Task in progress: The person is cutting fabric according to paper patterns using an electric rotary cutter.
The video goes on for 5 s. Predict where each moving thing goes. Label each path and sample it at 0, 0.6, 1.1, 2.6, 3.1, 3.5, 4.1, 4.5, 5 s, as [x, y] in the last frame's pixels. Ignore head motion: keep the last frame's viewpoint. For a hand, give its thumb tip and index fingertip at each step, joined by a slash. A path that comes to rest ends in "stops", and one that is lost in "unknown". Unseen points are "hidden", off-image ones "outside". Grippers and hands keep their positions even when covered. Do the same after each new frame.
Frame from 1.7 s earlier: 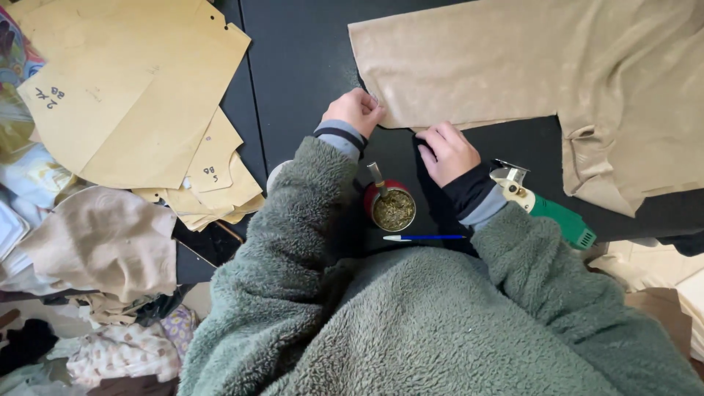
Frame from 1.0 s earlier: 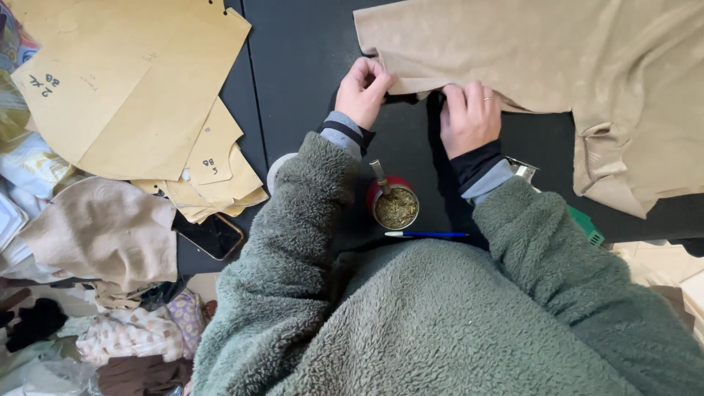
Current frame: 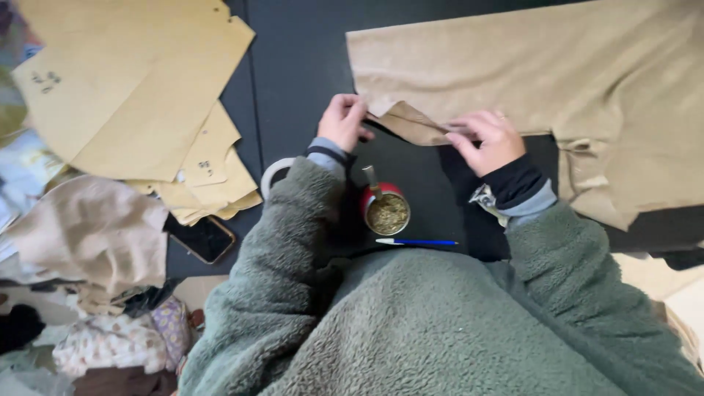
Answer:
beige fabric piece: [539, 77] [587, 85] [587, 93] [587, 94] [547, 109] [537, 104] [541, 108] [544, 93] [572, 79]
left hand: [362, 101]/[362, 101] [390, 101]/[382, 101] [397, 113]/[373, 122] [395, 128]/[383, 113] [399, 109]/[388, 115] [388, 114]/[380, 103] [413, 103]/[411, 93] [382, 116]/[385, 108] [397, 149]/[387, 145]
right hand: [452, 137]/[454, 126] [582, 159]/[612, 116] [667, 165]/[658, 154] [471, 131]/[468, 117] [397, 150]/[413, 117] [433, 113]/[431, 113] [419, 127]/[425, 109] [437, 109]/[435, 102] [428, 130]/[423, 123]

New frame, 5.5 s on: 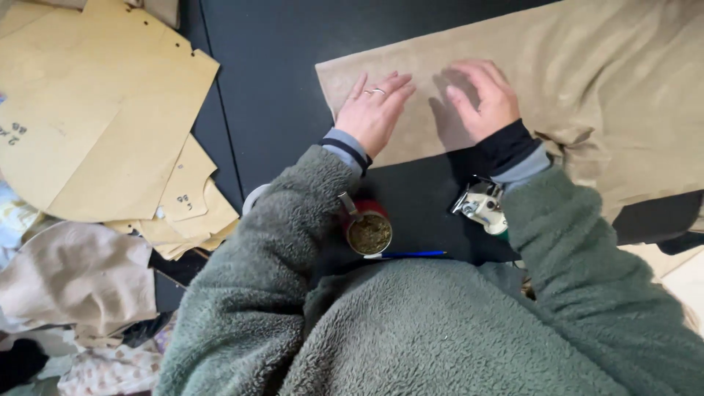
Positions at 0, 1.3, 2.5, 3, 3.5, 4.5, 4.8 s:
beige fabric piece: [528, 88] [325, 100] stops
red mate cup with metal straw: [368, 230] [357, 209] [360, 227] stops
large rounded paper pattern: [99, 116] [99, 156] [203, 175] [182, 141] hidden hidden hidden
stack of yellow paper patterns: [192, 204] [192, 204] [192, 204] [194, 155] [228, 124] [253, 111] [252, 111]
left hand: [398, 110]/[405, 89] [237, 165]/[187, 140] [254, 232]/[251, 226] [165, 211]/[134, 217] [172, 178]/[159, 177] [216, 182]/[196, 171] [195, 200]/[142, 197]
right hand: [445, 97]/[447, 78] [352, 248]/[334, 195] [332, 54]/[300, 85] [249, 108]/[198, 56] [198, 133]/[186, 97] [214, 122]/[194, 100] [217, 125]/[197, 104]

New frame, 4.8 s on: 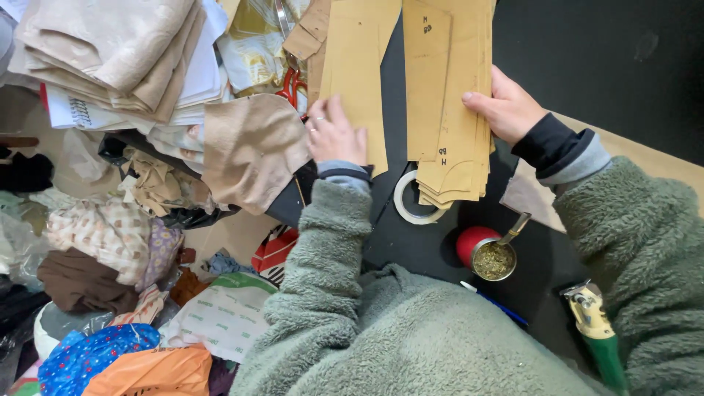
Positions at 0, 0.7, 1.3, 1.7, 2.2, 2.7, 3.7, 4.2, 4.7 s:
stack of yellow paper patterns: [451, 99] [447, 103] [440, 102] [441, 106] [432, 109] [458, 111] [467, 52] [467, 52] [462, 90]
short sleeve paper pattern marked M BB: hidden hidden hidden hidden hidden [473, 58] [637, 213] [624, 213] [679, 158]
long yellow paper pattern: [354, 72] [403, 79] [406, 73] [358, 57] [345, 76] stops
narrow rectangular yellow paper pattern: [426, 77] [430, 81] [424, 82] [420, 83] [395, 63] [373, 19] stops
left hand: [363, 129]/[337, 93] [391, 130]/[387, 105] [419, 164]/[398, 112] [380, 138]/[385, 90] [359, 134]/[358, 118] [436, 140]/[426, 132] [530, 211]/[547, 216] [525, 200]/[560, 187] [488, 190]/[460, 109]
right hand: [464, 96]/[457, 66] [458, 99]/[453, 70] [442, 117]/[452, 73] [451, 108]/[453, 71] [451, 111]/[446, 77] [516, 119]/[543, 68] [629, 241]/[640, 233] [625, 243]/[646, 234] [681, 189]/[689, 182]

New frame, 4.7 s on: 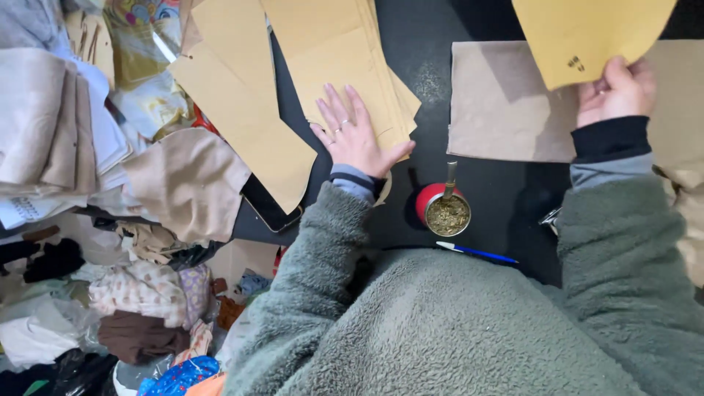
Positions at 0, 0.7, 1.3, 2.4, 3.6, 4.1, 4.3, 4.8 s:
stack of yellow paper patterns: [341, 66] [343, 88] [303, 98] [286, 102] [287, 109] [316, 108] [319, 106] [328, 108]
short sleeve paper pattern marked M BB: [588, 27] [378, 43] stops
left hand: [412, 146]/[344, 86] [314, 146]/[288, 97] [303, 154]/[256, 115] [274, 144]/[242, 114] [303, 162]/[259, 122] [282, 149]/[268, 117] [267, 159]/[241, 115] [290, 165]/[266, 117]
right hand: [617, 56]/[624, 44] [419, 93]/[404, 86] [328, 127]/[300, 115] [374, 64]/[373, 33] [310, 92]/[292, 44] [352, 66]/[339, 27] [354, 61]/[345, 45] [358, 63]/[362, 30]

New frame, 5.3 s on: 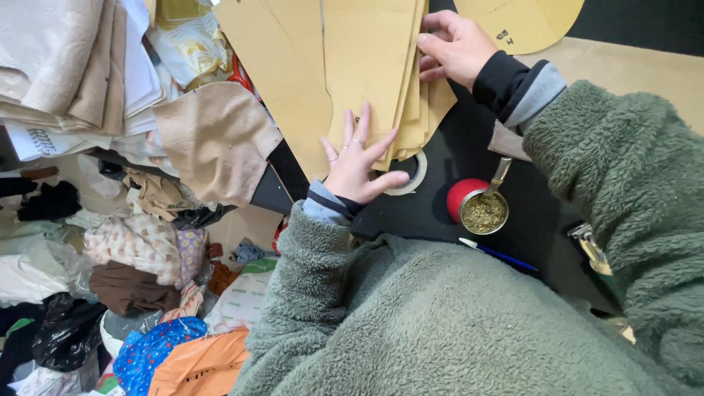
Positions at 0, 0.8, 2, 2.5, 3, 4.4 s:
short brown cardboard pattern strip: hidden hidden outside [222, 8] [283, 14] outside
left hand: [400, 181]/[397, 130] [298, 122]/[245, 92] outside [206, 10]/[200, 13] [292, 47]/[275, 47] [262, 52]/[259, 34]
right hand: [420, 39]/[416, 25] [416, 69]/[417, 39] [480, 56]/[470, 39] [511, 64]/[498, 49] [497, 67]/[483, 54] [547, 58]/[554, 29]

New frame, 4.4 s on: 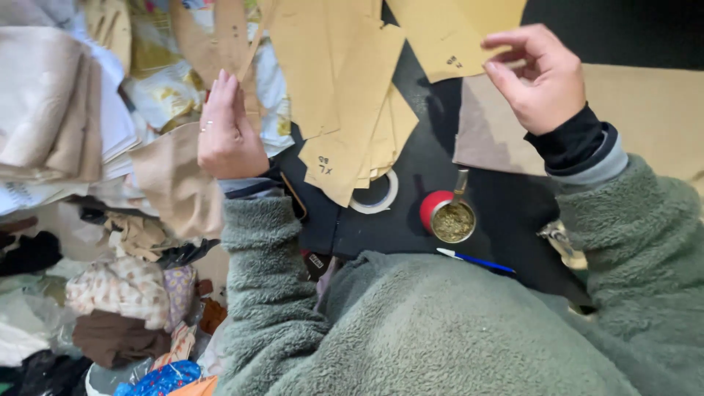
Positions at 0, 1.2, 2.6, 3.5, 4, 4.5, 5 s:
stack of yellow paper patterns: [352, 99] [349, 58] [350, 91] [367, 100] [355, 94] [360, 105] [349, 88]
short brown cardboard pattern strip: [255, 44] [547, 101] [417, 60] stops
left hand: [235, 91]/[231, 76] [450, 80]/[449, 55] [350, 144]/[313, 111] [331, 152]/[318, 107] [377, 163]/[359, 122] [321, 145]/[303, 113] [380, 167]/[370, 134]
right hand: [488, 74]/[489, 50] [505, 100]/[515, 99] [459, 103]/[453, 85] [424, 81]/[420, 37] [399, 113]/[395, 86] [395, 105]/[401, 77] [386, 108]/[385, 78]

